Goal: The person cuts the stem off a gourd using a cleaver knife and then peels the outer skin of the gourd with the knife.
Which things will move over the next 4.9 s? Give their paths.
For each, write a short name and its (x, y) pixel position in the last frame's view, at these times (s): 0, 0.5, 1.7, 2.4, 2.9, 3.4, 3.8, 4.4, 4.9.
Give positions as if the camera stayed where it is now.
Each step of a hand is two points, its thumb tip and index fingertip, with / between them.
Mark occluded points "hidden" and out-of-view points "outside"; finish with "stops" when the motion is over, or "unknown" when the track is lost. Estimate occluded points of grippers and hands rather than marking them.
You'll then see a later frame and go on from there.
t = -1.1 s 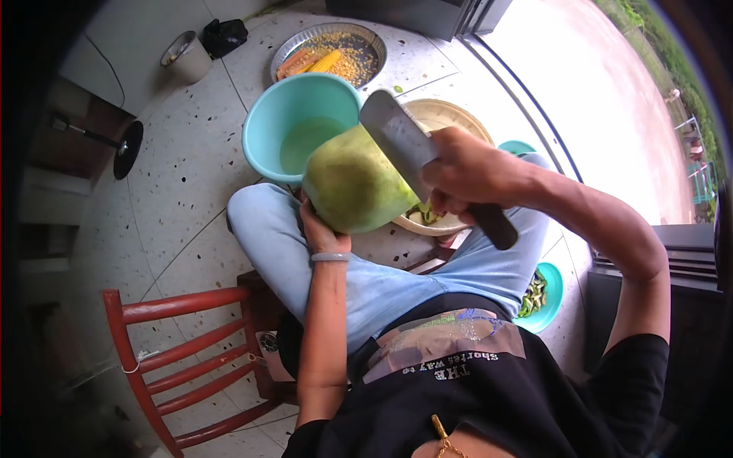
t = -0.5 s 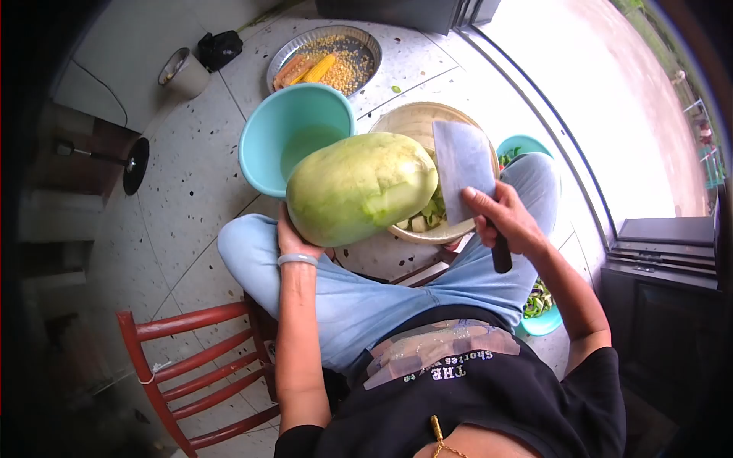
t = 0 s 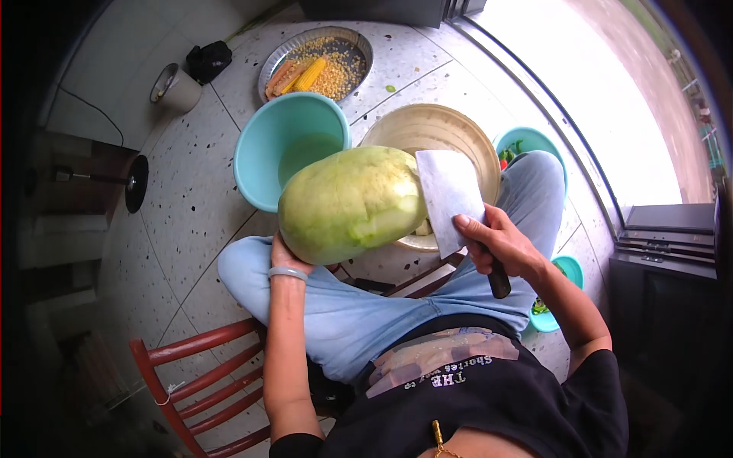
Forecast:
steel cleaver with dark handle: (454, 204) (431, 201) (412, 194) (415, 200) (452, 178) (413, 233) (425, 214) (418, 214) (422, 196)
right hand: (460, 217)/(462, 226) (436, 213)/(439, 220) (411, 210)/(429, 229) (407, 210)/(448, 238) (476, 203)/(468, 178) (438, 231)/(435, 205) (449, 222)/(445, 193) (446, 225)/(438, 197) (450, 209)/(442, 186)

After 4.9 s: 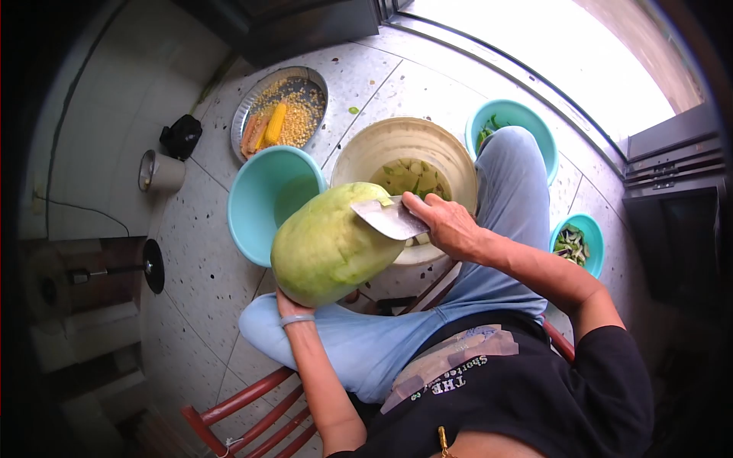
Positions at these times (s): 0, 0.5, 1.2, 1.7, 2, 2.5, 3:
steel cleaver with dark handle: (393, 218) (399, 184) (379, 196) (399, 172) (403, 270) (397, 261) (391, 260)
right hand: (425, 221)/(408, 202) (430, 204)/(417, 192) (415, 211)/(403, 200) (426, 199)/(413, 187) (420, 242)/(404, 227) (407, 234)/(394, 220) (411, 231)/(390, 220)

